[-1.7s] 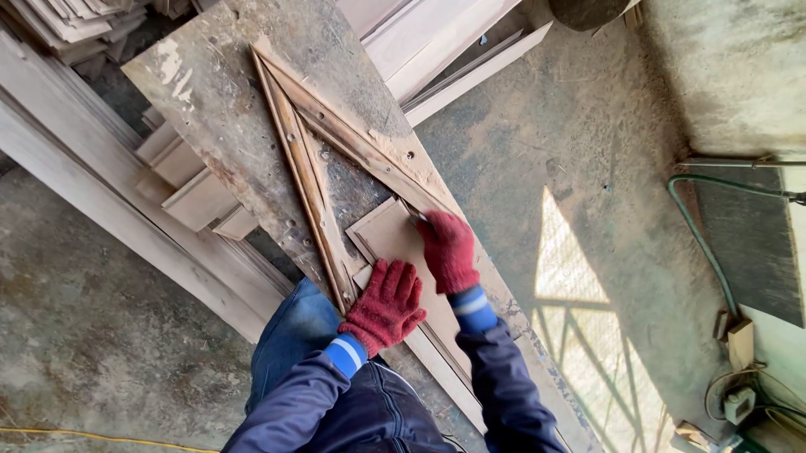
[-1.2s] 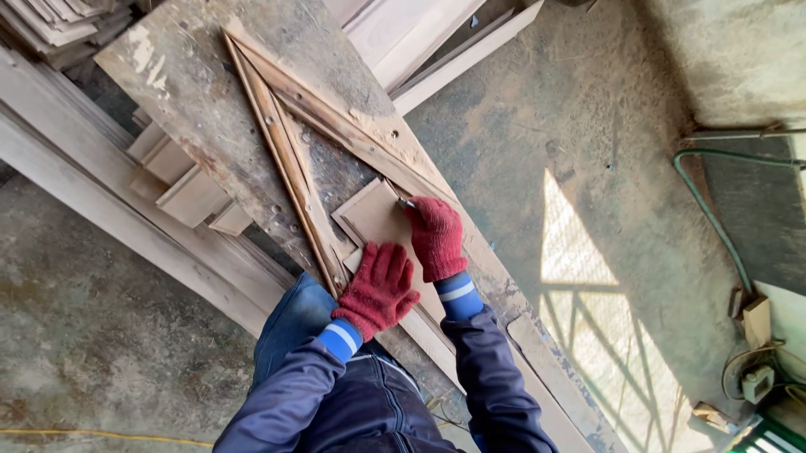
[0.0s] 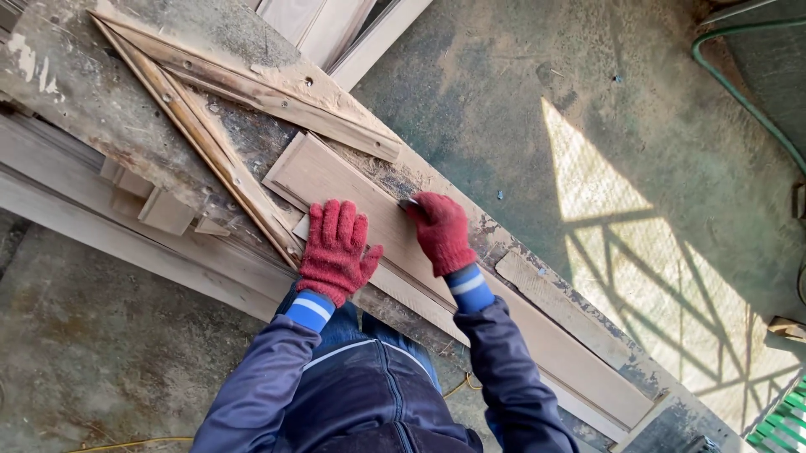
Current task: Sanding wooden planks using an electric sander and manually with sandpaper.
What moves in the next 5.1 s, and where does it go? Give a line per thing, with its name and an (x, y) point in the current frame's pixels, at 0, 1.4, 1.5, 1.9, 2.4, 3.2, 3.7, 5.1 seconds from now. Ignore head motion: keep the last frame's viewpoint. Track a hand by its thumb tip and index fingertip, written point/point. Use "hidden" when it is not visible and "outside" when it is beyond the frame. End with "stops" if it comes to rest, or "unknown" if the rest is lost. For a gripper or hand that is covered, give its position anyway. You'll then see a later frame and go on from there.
long grooved wooden plank: (447, 287) (478, 310) (481, 310) (495, 316) (483, 302) (467, 305) (478, 315) (476, 306)
folded blue-grey sandpaper: (409, 204) (525, 349) (527, 356) (447, 297) (440, 300) (572, 384) (532, 361) (505, 338)
left hand: (384, 244)/(365, 213) (449, 256)/(433, 223) (451, 257)/(436, 223) (453, 257)/(438, 222) (452, 255)/(435, 219) (512, 323)/(498, 294) (512, 321)/(500, 294) (465, 292)/(492, 285)
right hand: (405, 207)/(410, 203) (513, 354)/(530, 346) (517, 360)/(534, 358) (444, 299)/(452, 298) (443, 302)/(447, 306) (560, 390)/(571, 393) (510, 371)/(514, 372) (484, 347)/(486, 345)

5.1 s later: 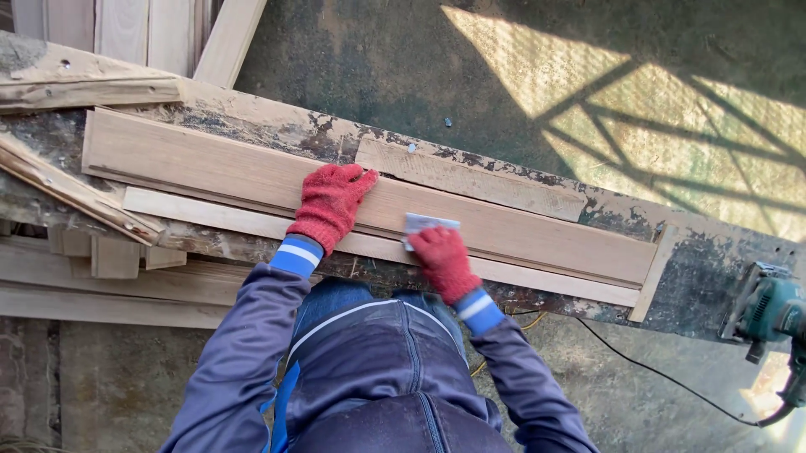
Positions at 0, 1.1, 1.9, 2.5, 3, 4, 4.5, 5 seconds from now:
long grooved wooden plank: (375, 205) (415, 215) (444, 221) (441, 218) stops
folded blue-grey sandpaper: (429, 228) (533, 248) (591, 260) (589, 259) (561, 257) (619, 223) (638, 230) (649, 238)
left hand: (357, 196)/(378, 175) (501, 200)/(479, 166) (510, 199)/(488, 166) (510, 199)/(488, 168) (507, 199)/(484, 168) (524, 206)/(498, 176) stops
right hand: (411, 246)/(412, 243) (516, 263)/(517, 265) (578, 274)/(578, 269) (581, 273)/(576, 274) (552, 276)/(545, 271) (597, 248)/(598, 235) (614, 254)/(611, 237) (620, 254)/(621, 242)

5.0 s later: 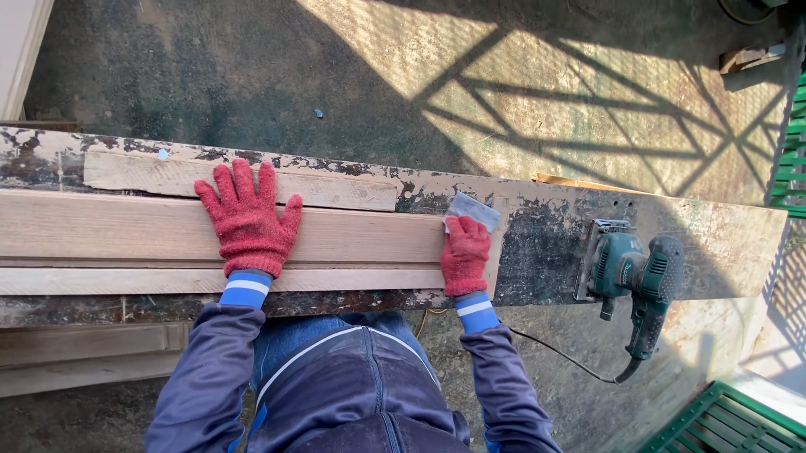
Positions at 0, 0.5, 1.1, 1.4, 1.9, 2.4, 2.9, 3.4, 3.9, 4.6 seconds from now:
long grooved wooden plank: (176, 230) (173, 231) (181, 228) (147, 225) (99, 227) (42, 217) (35, 215) (36, 216) (44, 218) (51, 214)
folded blue-grey sandpaper: (472, 213) (471, 211) (430, 209) (470, 218) (252, 185) (195, 176) (174, 168) (173, 173) (312, 204) (309, 208)
left hand: (301, 199)/(265, 168) (299, 198)/(264, 168) (305, 199)/(269, 167) (246, 195)/(216, 161) (21, 181)/outside (8, 173)/outside outside (1, 172)/outside (6, 174)/outside (0, 167)/outside
right hand: (448, 234)/(445, 222) (447, 230)/(445, 220) (412, 237)/(403, 222) (448, 233)/(448, 225) (219, 214)/(219, 200) (166, 207)/(161, 189) (147, 205)/(147, 191) (147, 206)/(141, 194) (302, 225)/(304, 221) (274, 220)/(297, 191)

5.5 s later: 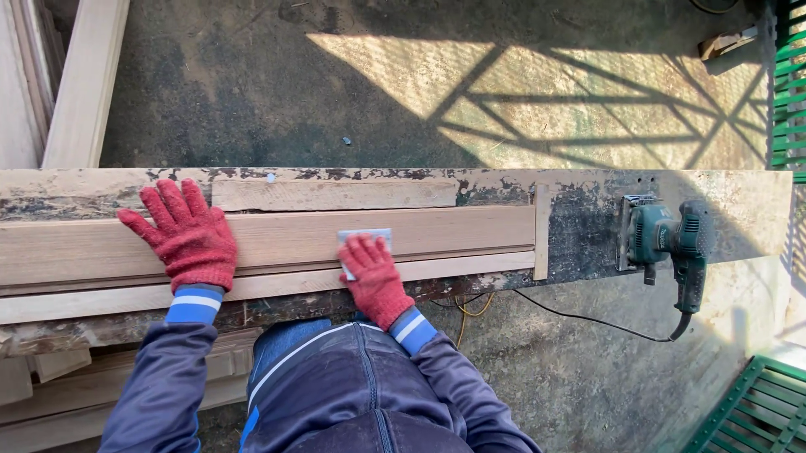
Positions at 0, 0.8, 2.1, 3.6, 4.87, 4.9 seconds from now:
long grooved wooden plank: (246, 244) (299, 244) (303, 242) (298, 236) (209, 239) (204, 237)
folded blue-grey sandpaper: (364, 244) (546, 204) (469, 239) (472, 224) (292, 226) (253, 228)
left hand: (220, 207)/(186, 174) (390, 230)/(366, 200) (391, 229)/(367, 201) (389, 226)/(368, 197) (35, 256)/outside (35, 253)/outside
right hand: (340, 274)/(340, 244) (514, 221)/(526, 200) (445, 272)/(446, 247) (439, 245)/(445, 220) (273, 268)/(269, 235) (236, 274)/(227, 240)

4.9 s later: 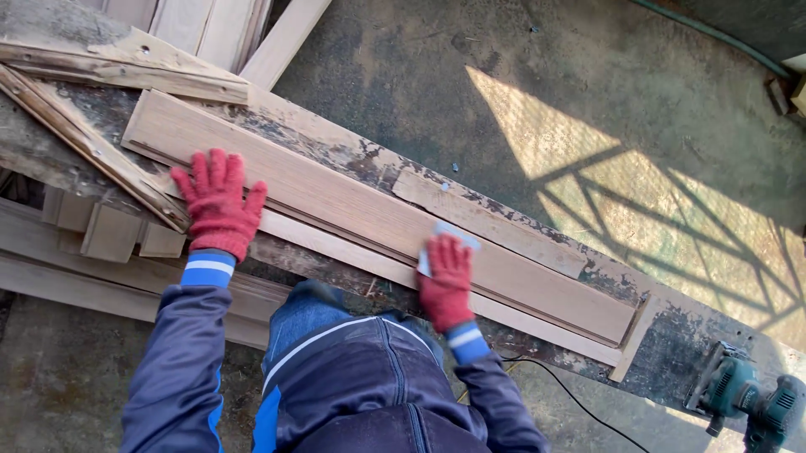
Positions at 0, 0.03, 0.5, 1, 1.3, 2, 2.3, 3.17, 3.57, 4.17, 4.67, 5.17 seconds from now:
long grooved wooden plank: (380, 223) (378, 220) (397, 225) (376, 220) (384, 222) (366, 234) (313, 218) (368, 230) (369, 247) (388, 265) (418, 269) (402, 269)
folded blue-grey sandpaper: (451, 242) (422, 230) (489, 259) (487, 245) (281, 176) (147, 143) (133, 118) (512, 255) (414, 229) (470, 266) (571, 296) (620, 318)
left hand: (264, 184)/(236, 159) (265, 181)/(239, 157) (149, 102)/(138, 115) (83, 62)/(126, 103) (112, 153)/(126, 97) (40, 92)/(87, 81) outside/(47, 73) (168, 163)/(177, 157) (155, 193)/(162, 187) (309, 223)/(297, 219) (441, 250)/(424, 217) (439, 253)/(424, 221)
right hand: (418, 269)/(429, 241) (390, 261)/(398, 231) (455, 268)/(473, 250) (442, 251)/(470, 231) (254, 226)/(271, 165) (103, 220)/(116, 140) (108, 192)/(110, 110) (473, 257)/(498, 241) (385, 247)/(410, 214) (435, 285)/(457, 258) (529, 302)/(553, 283) (584, 314)/(606, 304)

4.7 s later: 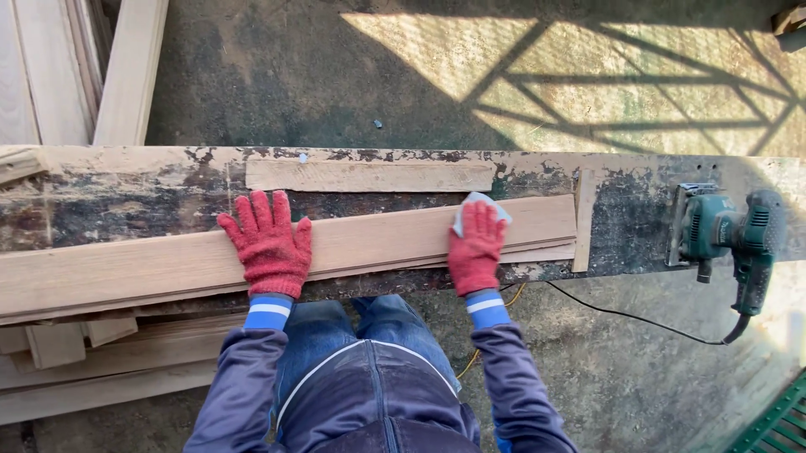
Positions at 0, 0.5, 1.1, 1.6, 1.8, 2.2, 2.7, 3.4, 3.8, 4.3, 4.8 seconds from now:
long grooved wooden plank: (296, 252) (279, 258) (273, 256) (284, 260) (302, 256) (354, 258) (381, 245) (416, 235) stops
folded blue-grey sandpaper: (480, 211) (542, 212) (527, 229) (542, 205) (556, 203) (580, 204) (618, 224) (619, 207) (620, 192) (621, 207) (644, 210)
left hand: (310, 222)/(280, 196) (312, 226)/(283, 200) (308, 225)/(282, 199) (308, 232)/(289, 199) (367, 222)/(351, 197) (479, 269)/(455, 200) (505, 255)/(478, 204) (534, 220)/(518, 186) stops
right hand: (443, 234)/(458, 206) (506, 223)/(525, 204) (491, 244)/(512, 224) (511, 225)/(525, 200) (533, 219)/(545, 200) (563, 226)/(571, 204) (621, 231)/(623, 219) (615, 205)/(619, 208) (613, 192)/(617, 197) (612, 202)/(618, 208) (636, 213)/(641, 216)

